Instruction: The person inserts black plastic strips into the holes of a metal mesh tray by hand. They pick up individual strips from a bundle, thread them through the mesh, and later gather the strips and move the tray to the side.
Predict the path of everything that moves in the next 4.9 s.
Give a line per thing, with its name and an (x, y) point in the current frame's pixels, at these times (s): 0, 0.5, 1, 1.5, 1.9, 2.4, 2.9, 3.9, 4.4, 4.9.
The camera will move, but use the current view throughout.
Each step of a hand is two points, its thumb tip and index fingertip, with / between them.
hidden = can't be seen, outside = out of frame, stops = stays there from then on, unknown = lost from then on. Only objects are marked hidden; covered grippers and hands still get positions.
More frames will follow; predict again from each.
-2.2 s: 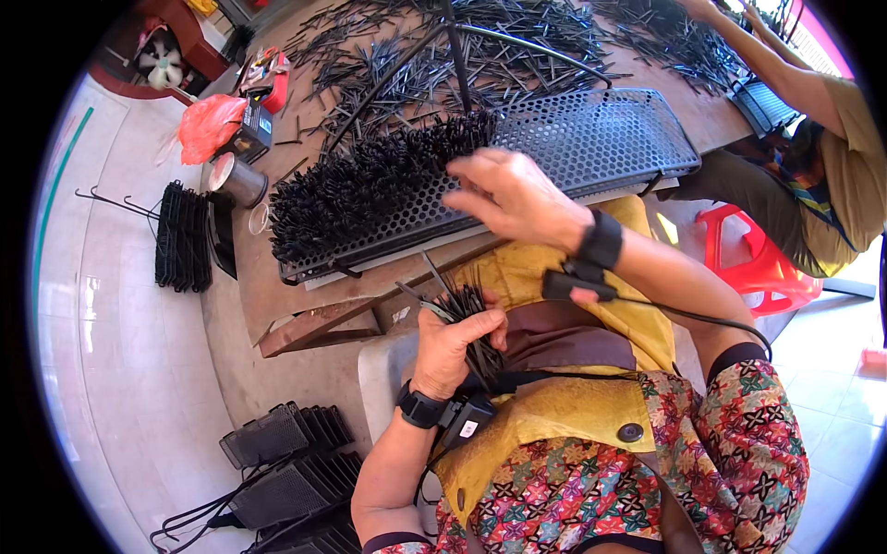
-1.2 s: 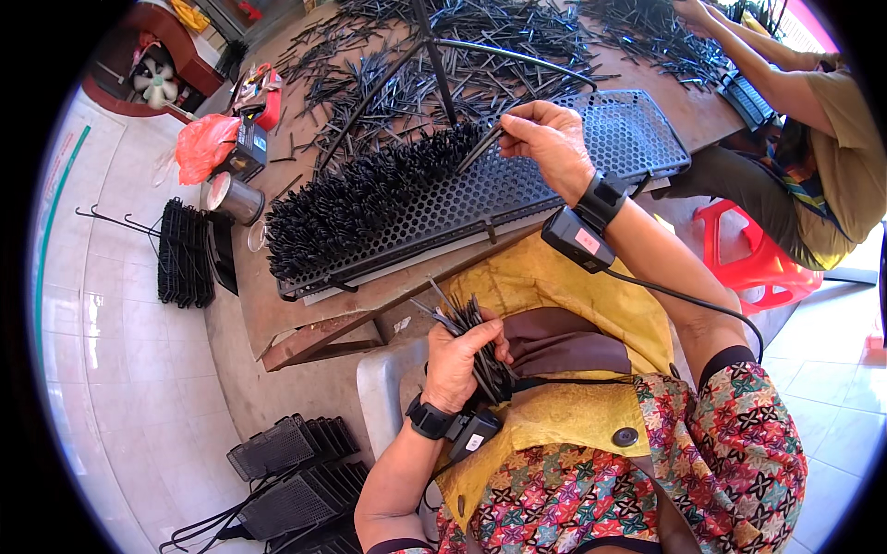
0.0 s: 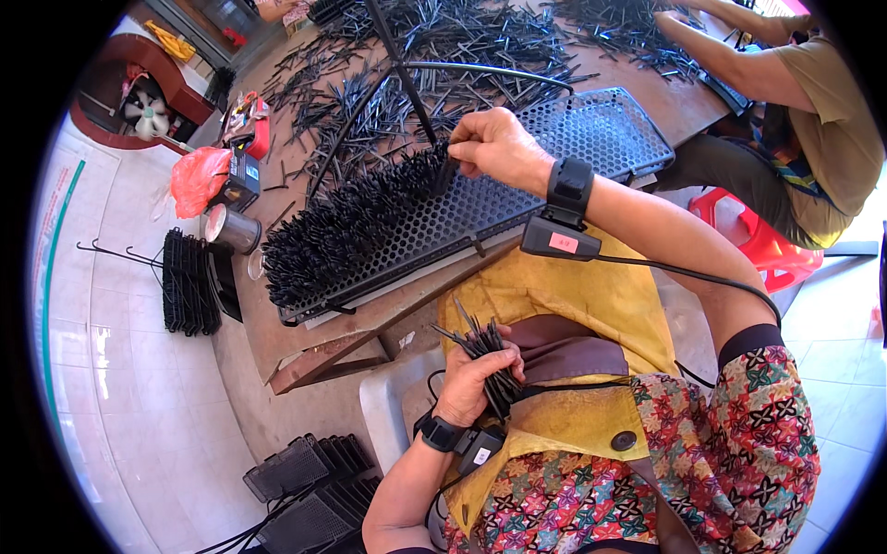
bundle of black plastic strips: (492, 364) (494, 368) (498, 370) (475, 359) (476, 355) (471, 355) (474, 359) (462, 348) (458, 343) (468, 344)
left hand: (510, 352)/(508, 332) (516, 363)/(513, 343) (523, 368)/(525, 361) (498, 344)/(497, 339) (499, 341)/(497, 332) (488, 339)/(487, 326) (493, 344)/(494, 332) (459, 321)/(470, 314) (462, 324)/(466, 317) (486, 331)/(493, 329)
right hand: (449, 151)/(452, 153) (438, 172)/(440, 164) (431, 184)/(438, 180) (483, 315)/(481, 293) (489, 325)/(484, 304) (498, 321)/(489, 304) (489, 327)/(485, 316) (506, 372)/(487, 350) (500, 345)/(486, 332) (490, 301)/(486, 285)

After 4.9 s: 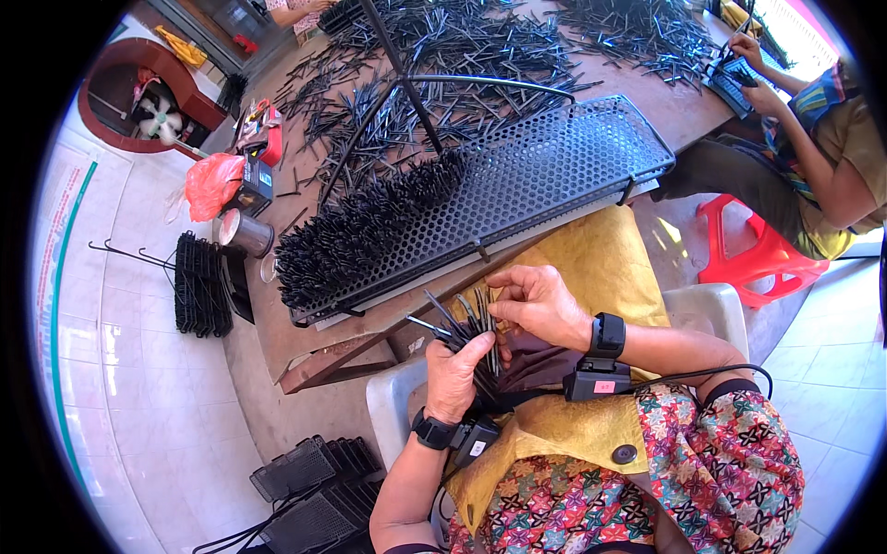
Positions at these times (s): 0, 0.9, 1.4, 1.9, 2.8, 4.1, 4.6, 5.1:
bundle of black plastic strips: (473, 346) (456, 346) (452, 343) (447, 349) stops
black plastic strip: hidden hidden (465, 308) (431, 184) hidden hidden hidden hidden
left hand: (490, 334)/(497, 331) (468, 329)/(473, 330) (467, 326)/(466, 326) (449, 322)/(455, 320) (447, 320)/(445, 313) (449, 319)/(444, 303) (461, 324)/(460, 305) (452, 322)/(456, 308)
right hand: (495, 304)/(491, 289) (468, 154)/(470, 143) (461, 273)/(462, 258) (437, 184)/(439, 164) (440, 172)/(443, 160) (418, 222)/(404, 211) (419, 226)/(407, 214) (435, 246)/(438, 244)

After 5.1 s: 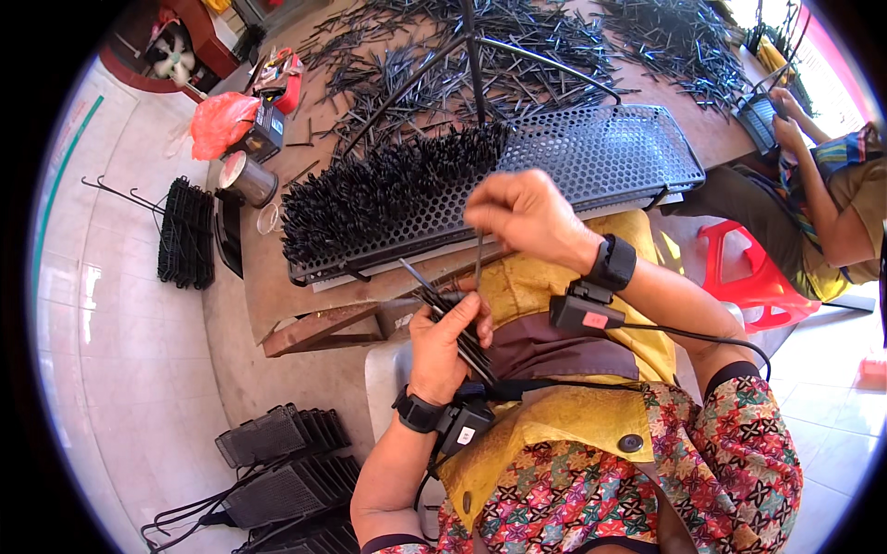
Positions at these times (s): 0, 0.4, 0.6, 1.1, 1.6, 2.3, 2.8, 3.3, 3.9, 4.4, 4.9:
bundle of black plastic strips: (460, 330) (458, 327) (459, 329) (467, 330) (512, 363) (491, 348) (474, 339) (473, 340) (472, 336) (480, 334) (490, 333)
black plastic strip: hidden (446, 274) (446, 275) (458, 248) hidden hidden hidden hidden hidden hidden hidden
left hand: (474, 300)/(477, 286) (479, 299)/(478, 289) (481, 299)/(480, 290) (495, 307)/(490, 296) (536, 350)/(535, 340) (516, 328)/(516, 319) (488, 312)/(486, 307) (485, 311)/(484, 302) (480, 304)/(480, 299) (512, 317)/(503, 310) (522, 326)/(512, 316)
right hand: (471, 217)/(473, 215) (454, 168)/(452, 157) (454, 192)/(447, 175) (482, 209)/(484, 199) (469, 171)/(469, 160) (509, 307)/(501, 297) (530, 228)/(525, 220) (479, 155)/(481, 137) (492, 270)/(491, 260) (500, 142)/(501, 130) (473, 262)/(471, 245)

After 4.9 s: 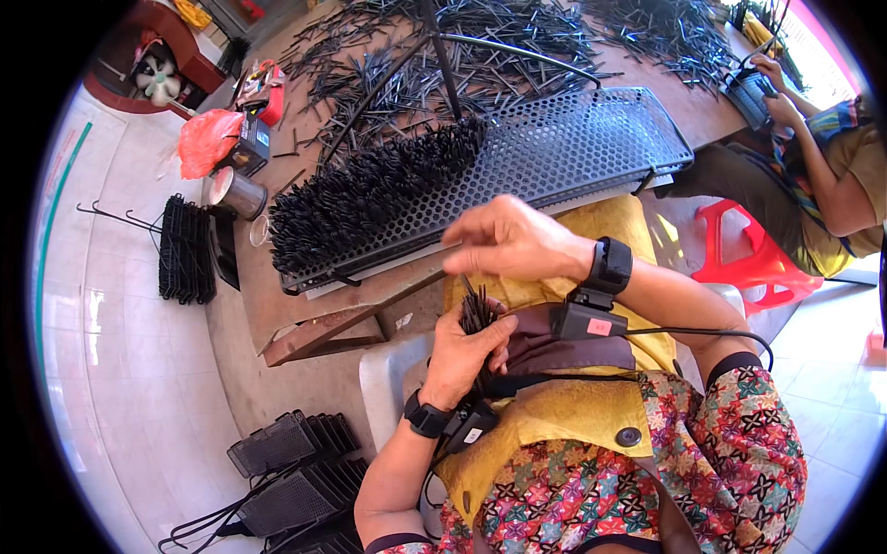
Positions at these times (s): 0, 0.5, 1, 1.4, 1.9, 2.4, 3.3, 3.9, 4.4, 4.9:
bundle of black plastic strips: (480, 330) (470, 335) (456, 330) (459, 329) (460, 327) (463, 331) (463, 334) (499, 350) (507, 356) (480, 338)
black plastic strip: hidden (488, 286) (494, 267) (486, 137) hidden hidden hidden hidden hidden hidden
few black plastic strips: hidden hidden hidden hidden hidden hidden (507, 242) (483, 150) hidden hidden
left hand: (511, 321)/(502, 311) (488, 310)/(482, 304) (467, 300)/(465, 299) (467, 303)/(464, 299) (470, 300)/(470, 297) (467, 300)/(470, 288) (472, 304)/(476, 300) (510, 336)/(513, 322) (522, 343)/(526, 330) (490, 323)/(490, 308)
right hand: (455, 260)/(454, 243) (491, 255)/(494, 257) (502, 235)/(504, 218) (496, 123)/(502, 110) (473, 232)/(472, 214) (498, 323)/(492, 303) (523, 201)/(519, 198) (484, 131)/(482, 119) (467, 133)/(471, 125) (462, 143)/(463, 144)

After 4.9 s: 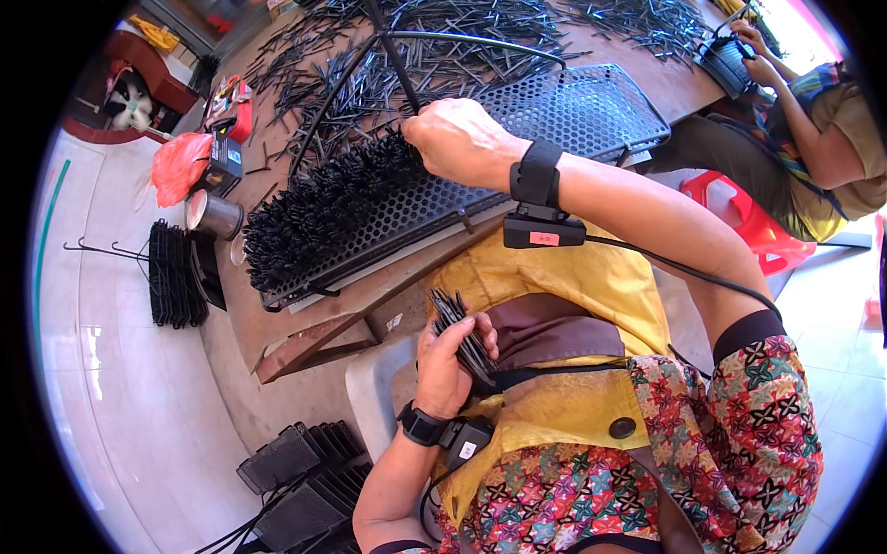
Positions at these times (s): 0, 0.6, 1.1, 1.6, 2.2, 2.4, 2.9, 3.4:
bundle of black plastic strips: (463, 338) (459, 331) (465, 337) (460, 338) (434, 330) stops
few black plastic strips: hidden hidden hidden hidden (413, 182) (401, 185) (371, 185) hidden
left hand: (471, 322)/(470, 307) (469, 314)/(463, 299) (480, 317)/(473, 308) (481, 322)/(472, 313) (435, 303)/(432, 299) stops
right hand: (424, 141)/(426, 142) (467, 280)/(469, 260) (464, 277)/(464, 274) (477, 307)/(475, 302) (436, 154)/(437, 157) (418, 164)/(422, 161) (374, 184)/(386, 180) (376, 185)/(380, 181)

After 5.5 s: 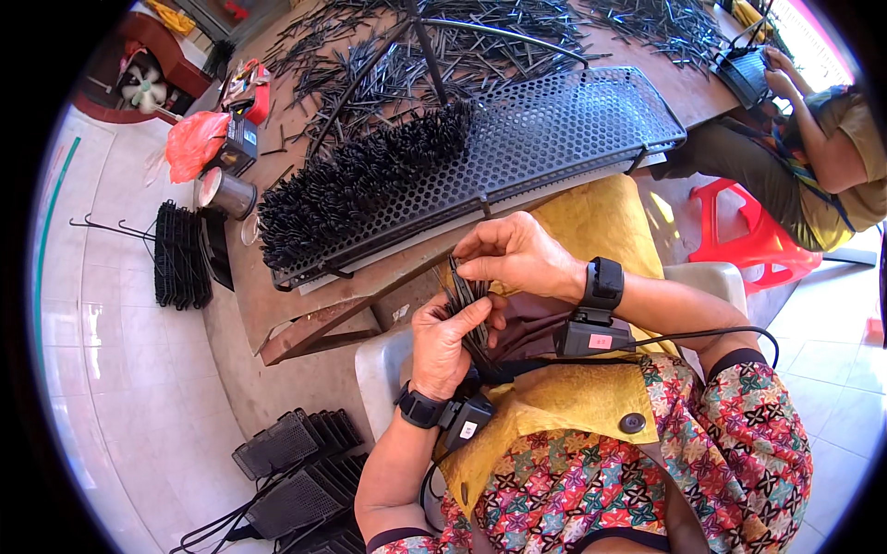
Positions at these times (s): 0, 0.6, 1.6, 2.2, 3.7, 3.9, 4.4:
bundle of black plastic strips: (470, 316) (433, 318) (440, 314) (440, 312) (430, 309) stops
few black plastic strips: (459, 281) (485, 258) hidden hidden hidden hidden hidden
left hand: (485, 300)/(488, 291) (420, 285)/(431, 284) (460, 292)/(449, 285) (457, 289)/(444, 282) (440, 284)/(436, 278) (442, 283)/(437, 275) (430, 287)/(429, 266)
right hand: (466, 272)/(463, 263) (510, 232)/(508, 223) (484, 198)/(487, 185) (415, 167)/(424, 156) (393, 193)/(380, 172) (419, 241)/(415, 217) (405, 164)/(401, 149)

